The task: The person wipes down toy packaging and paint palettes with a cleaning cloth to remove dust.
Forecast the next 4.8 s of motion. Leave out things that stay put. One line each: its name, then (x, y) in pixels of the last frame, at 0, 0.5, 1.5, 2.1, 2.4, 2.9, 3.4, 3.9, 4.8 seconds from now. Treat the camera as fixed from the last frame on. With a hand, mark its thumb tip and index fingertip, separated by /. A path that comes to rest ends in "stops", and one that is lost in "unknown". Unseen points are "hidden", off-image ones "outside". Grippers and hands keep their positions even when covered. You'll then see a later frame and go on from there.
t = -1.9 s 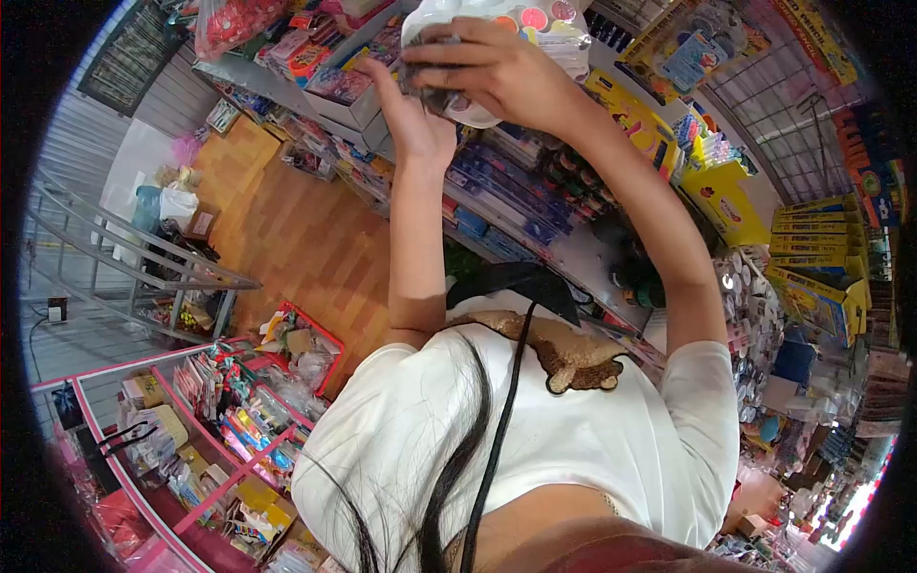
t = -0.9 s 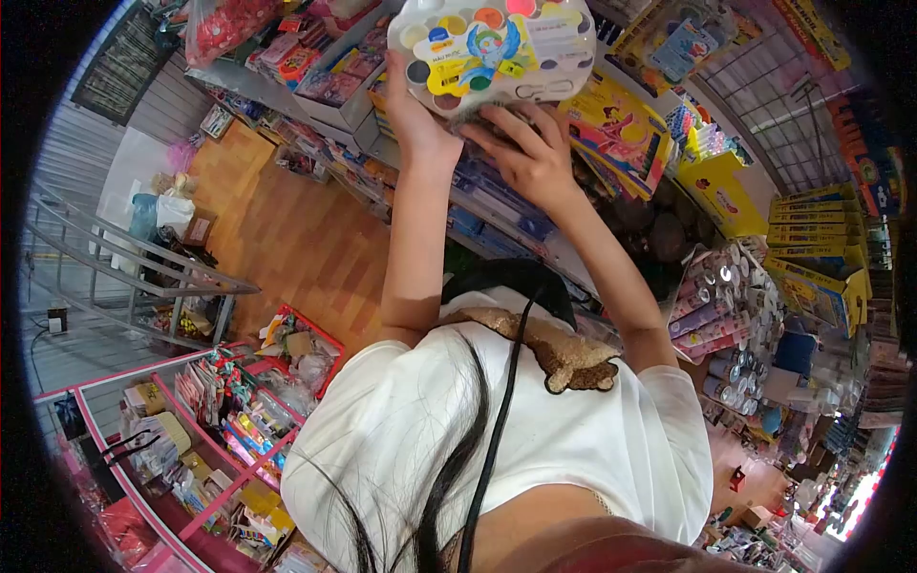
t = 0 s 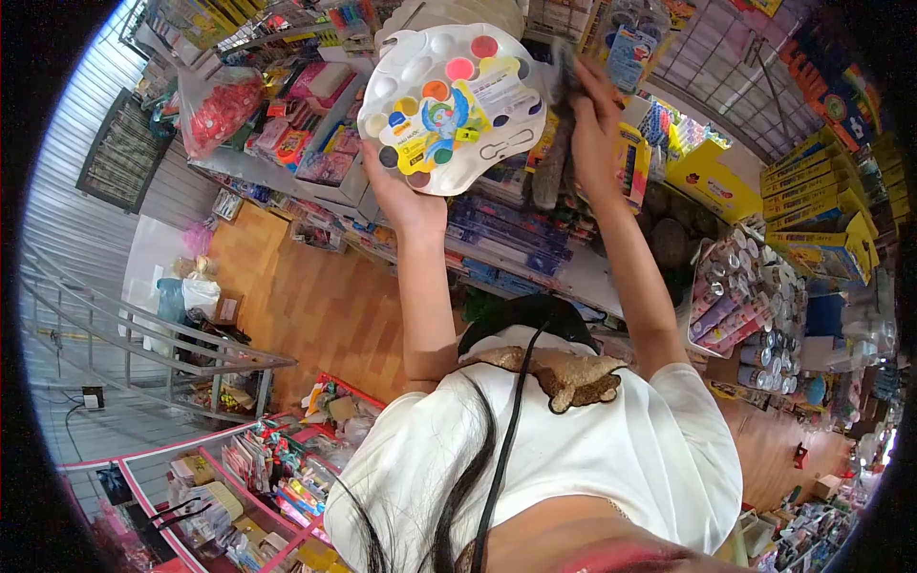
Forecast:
white watercolor palette with yellow label: (453, 107) (437, 110) (423, 127) (409, 128) (398, 131) (383, 130) (370, 80) (400, 128) (413, 123)
gray cleaning cloth: (553, 136) (513, 152) (519, 153) (450, 167) (445, 186) (442, 190) (424, 147) (449, 184) (570, 216)
left hand: (361, 144)/(384, 116) (354, 137)/(378, 112) (343, 136)/(361, 122) (390, 119)/(408, 100) (392, 113)/(407, 100) (383, 109)/(384, 93) (394, 116)/(383, 98) (412, 118)/(386, 98) (353, 130)/(363, 119)
right hand: (569, 96)/(560, 64) (521, 129)/(526, 90) (499, 72)/(493, 73) (420, 87)/(413, 64) (427, 120)/(421, 98) (425, 104)/(431, 77) (417, 135)/(414, 81) (427, 97)/(420, 106) (597, 172)/(554, 158)

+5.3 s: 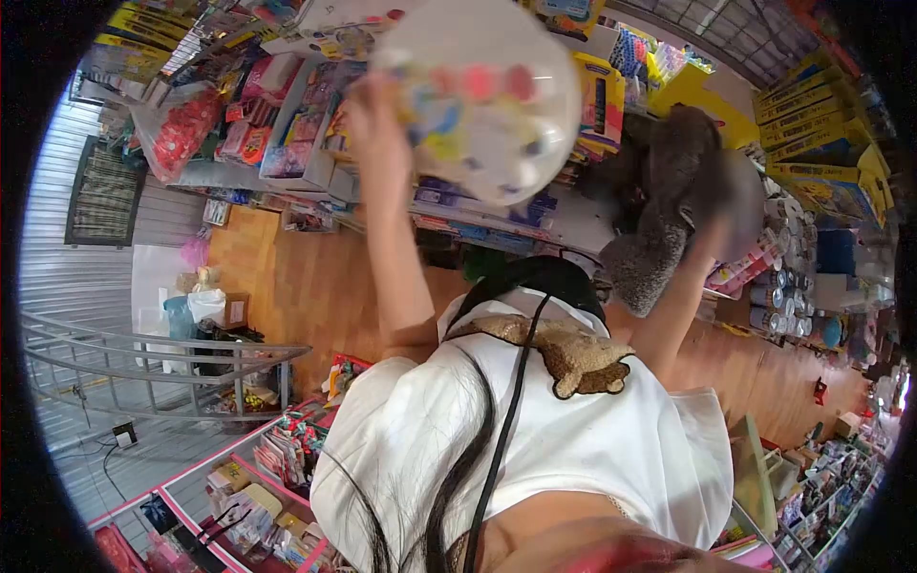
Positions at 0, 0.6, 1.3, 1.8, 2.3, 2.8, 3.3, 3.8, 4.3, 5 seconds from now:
white watercolor palette with yellow label: (476, 97) (554, 87) (542, 84) stops
gray cleaning cloth: hidden hidden (377, 174) (296, 228) (294, 214) (361, 79) (326, 98) (319, 82) (318, 77) (328, 107)
white watercolor palette with blue and yellow label: (341, 32) (341, 32) (341, 32) (341, 46) (337, 91) (315, 108) (320, 107) (324, 99) (312, 105) (317, 94)
left hand: (377, 78)/(388, 78) (516, 54)/(478, 47) (348, 173)/(351, 158) (267, 236)/(274, 223) (266, 222)/(276, 212) (387, 96)/(344, 58) (363, 90)/(315, 73) (344, 72)/(300, 59) (339, 63)/(307, 55) (353, 94)/(333, 82)

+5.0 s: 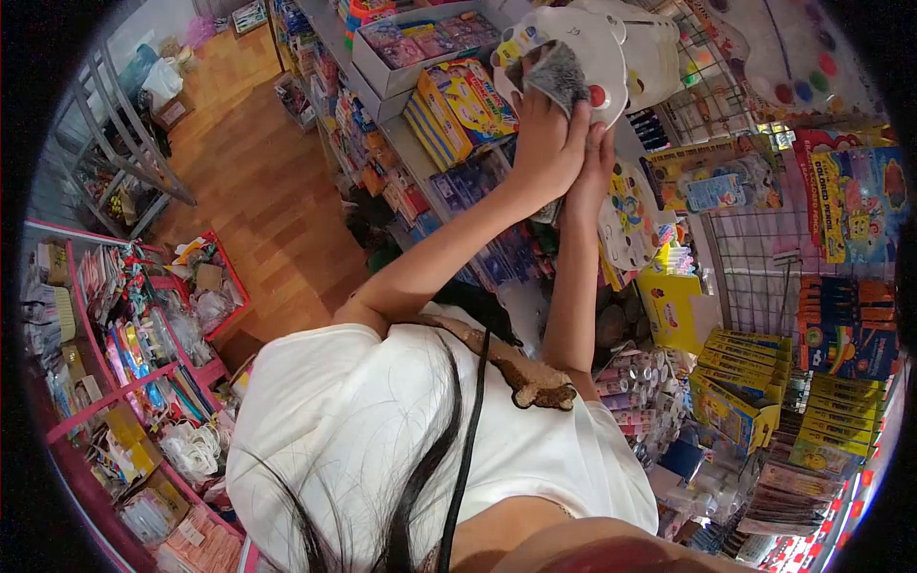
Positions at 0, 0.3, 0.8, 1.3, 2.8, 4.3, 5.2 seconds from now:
gray cleaning cloth: (555, 83) (560, 98) (565, 74) (536, 89) (526, 67) (486, 109) (556, 220)
white watercolor palette with blue and yellow label: (565, 69) (557, 66) (551, 65) (561, 68) (570, 84) (576, 82) (605, 80)
left hand: (587, 106)/(577, 77) (584, 20)/outside (597, 103)/(573, 55) (557, 92)/(539, 60) (543, 39)/(542, 42) (497, 50)/(493, 48) (608, 143)/(567, 57)
right hand: (599, 122)/(591, 102) (602, 124)/(595, 103) (604, 124)/(592, 102) (597, 122)/(592, 103) (609, 127)/(598, 104) (605, 123)/(602, 105) (584, 233)/(584, 226)

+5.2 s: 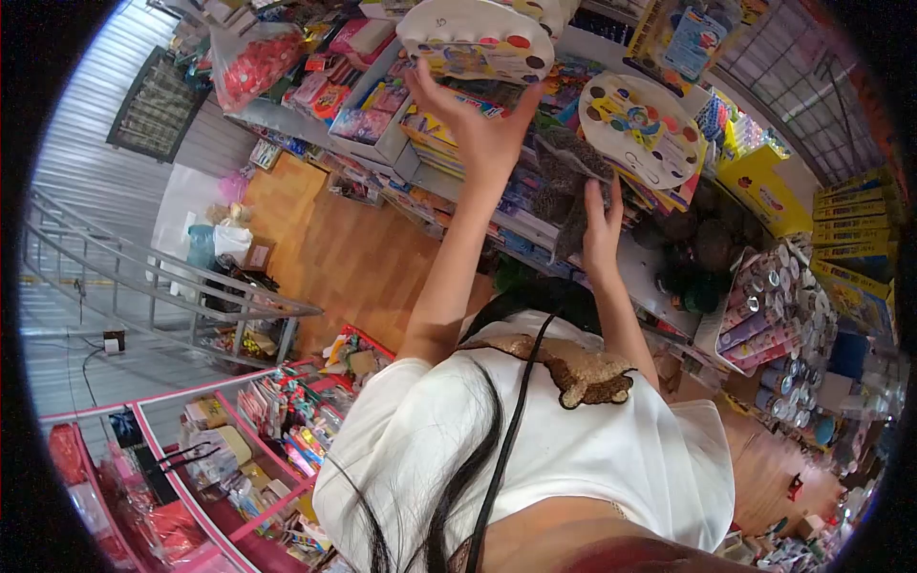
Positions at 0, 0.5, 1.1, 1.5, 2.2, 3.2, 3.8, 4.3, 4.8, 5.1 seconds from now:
gray cleaning cloth: (567, 183) (601, 209) (493, 73) (497, 65) (475, 42) (506, 43) (505, 76) (491, 79) (499, 69) (480, 28)
white watercolor palette with blue and yellow label: (476, 43) (479, 38) (458, 46) (462, 64) (469, 65) (480, 65) (475, 62) (471, 60) (472, 62) (476, 68)
left hand: (534, 90)/(423, 62) (548, 70)/(462, 35) (452, 95)/(462, 72) (453, 96)/(437, 67) (435, 94)/(451, 63) (430, 88)/(434, 48) (422, 82)/(433, 49) (420, 83)/(432, 45) (418, 84)/(436, 49) (427, 85)/(428, 52)
right hand: (593, 182)/(605, 169) (626, 218)/(627, 195) (480, 77)/(483, 39) (487, 69)/(484, 57) (476, 60)/(467, 32) (502, 61)/(503, 42) (501, 84)/(503, 62) (497, 94)/(483, 76) (496, 95)/(488, 57) (483, 40)/(470, 16)

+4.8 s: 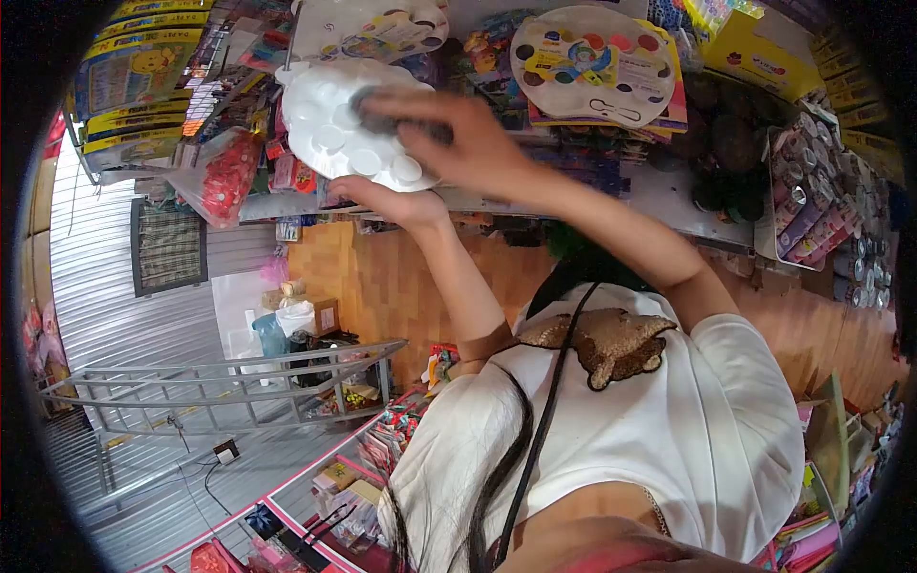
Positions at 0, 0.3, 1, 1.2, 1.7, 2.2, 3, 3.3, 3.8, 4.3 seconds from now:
gray cleaning cloth: (390, 115) (350, 81) (340, 98) (385, 70) (356, 82) (472, 195) (433, 155) (456, 229) (584, 246) (744, 196)
white watercolor palette with blue and yellow label: (361, 125) (369, 127) (373, 132) (373, 126) (374, 123) (335, 133) (331, 141) (338, 169) (423, 165) (593, 62)
left hand: (318, 196)/(327, 128) (326, 192)/(323, 136) (324, 194)/(321, 141) (335, 191)/(334, 132) (336, 177)/(337, 132) (354, 153)/(335, 138) (397, 175)/(325, 141) (325, 209)/(270, 209) (356, 242)/(341, 212) (560, 61)/(527, 43)
right hand: (404, 142)/(371, 111) (361, 91)/(334, 75) (354, 95)/(312, 92) (396, 81)/(369, 68) (368, 91)/(335, 74) (464, 189)/(439, 169) (387, 164)/(371, 116) (381, 185)/(381, 164) (494, 140)/(499, 127) (794, 156)/(767, 112)

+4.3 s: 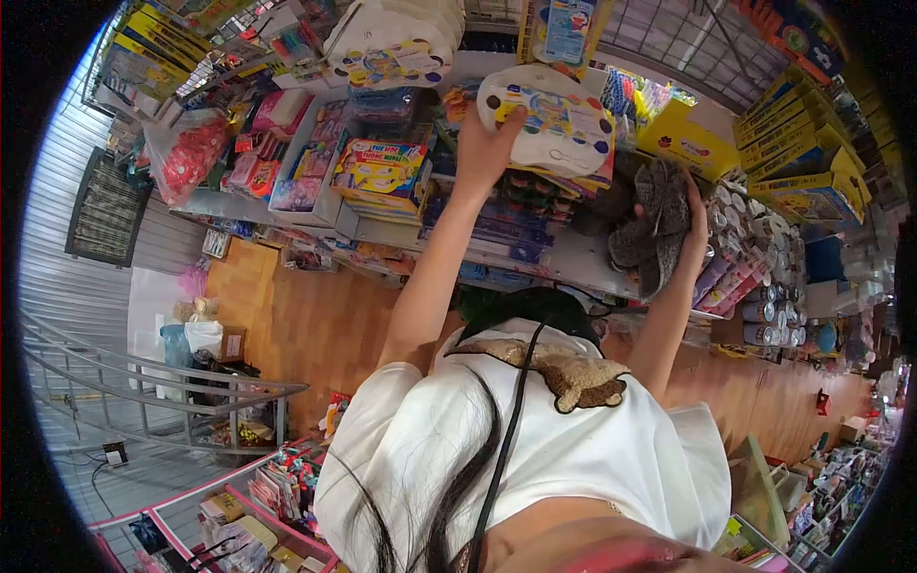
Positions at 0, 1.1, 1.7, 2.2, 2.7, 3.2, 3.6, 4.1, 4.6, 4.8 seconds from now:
gray cleaning cloth: (652, 226) (421, 178) (317, 230) (308, 243) (357, 168) (363, 165) (356, 143) (376, 134) (393, 124) (359, 141)
white watercolor palette with blue and yellow label: (387, 57) (387, 57) (380, 57) (390, 81) (365, 109) (377, 95) (371, 109) (373, 112) (355, 116) (374, 109)
left hand: (525, 111)/(503, 96) (434, 169)/(404, 145) (306, 217)/(293, 209) (304, 233)/(294, 223) (421, 171)/(366, 135) (327, 138)/(292, 136) (303, 115)/(288, 112) (310, 100)/(288, 100) (328, 87)/(289, 94) (302, 120)/(290, 123)
right hand: (695, 191)/(676, 164) (464, 144)/(429, 121) (388, 80)/(427, 33) (404, 81)/(413, 70) (420, 114)/(398, 106) (396, 122)/(391, 108) (385, 135)/(372, 125) (391, 129)/(381, 115) (391, 138)/(392, 111) (376, 141)/(378, 107)

